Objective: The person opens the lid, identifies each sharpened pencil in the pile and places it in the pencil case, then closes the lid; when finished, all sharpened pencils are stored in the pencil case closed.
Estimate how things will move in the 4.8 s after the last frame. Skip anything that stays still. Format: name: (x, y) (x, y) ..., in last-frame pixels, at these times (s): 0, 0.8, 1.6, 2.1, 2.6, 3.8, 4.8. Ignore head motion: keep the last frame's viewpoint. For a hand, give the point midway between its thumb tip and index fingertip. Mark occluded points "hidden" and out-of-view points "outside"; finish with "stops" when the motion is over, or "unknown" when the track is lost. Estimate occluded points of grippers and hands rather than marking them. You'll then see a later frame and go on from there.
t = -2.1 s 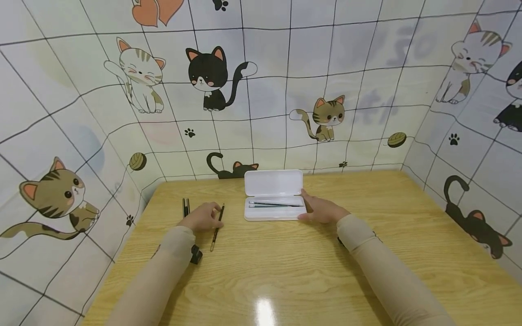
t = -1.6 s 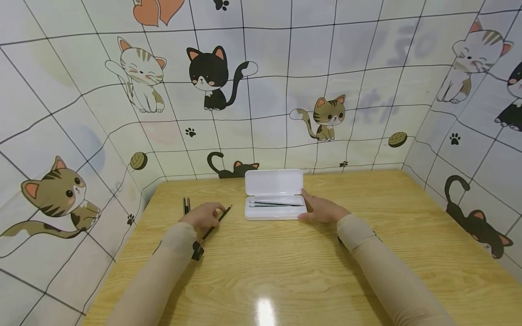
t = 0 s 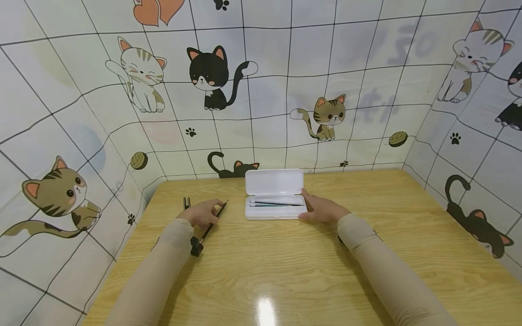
black sharpened pencil: (213, 223) (215, 218) (220, 212) (223, 206) (225, 200) (233, 193) (240, 187)
left hand: (225, 214) (226, 211) (230, 203) (231, 196) (231, 190) (238, 182) (243, 178)

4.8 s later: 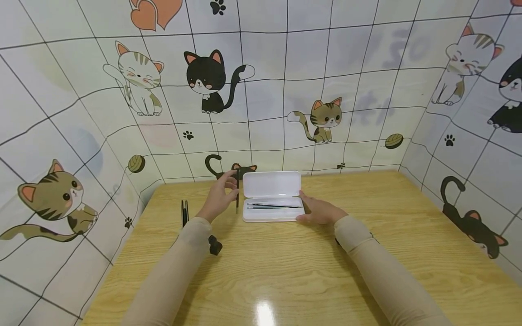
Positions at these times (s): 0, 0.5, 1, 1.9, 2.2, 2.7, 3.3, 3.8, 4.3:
black sharpened pencil: (237, 189) (240, 185) (242, 184) (246, 185) (249, 187) (258, 188) (269, 194) (275, 205) (272, 203)
left hand: (241, 180) (243, 177) (246, 177) (249, 179) (252, 180) (262, 186) (269, 198) (264, 193) (254, 192)

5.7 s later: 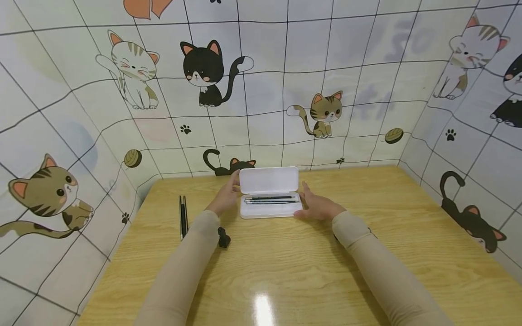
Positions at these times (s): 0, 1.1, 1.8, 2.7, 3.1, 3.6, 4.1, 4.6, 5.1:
white hinged pencil case: (270, 194) (271, 199) (271, 201) stops
left hand: (241, 182) (243, 183) (246, 186) (246, 196) (246, 199) (248, 200) (248, 202) stops

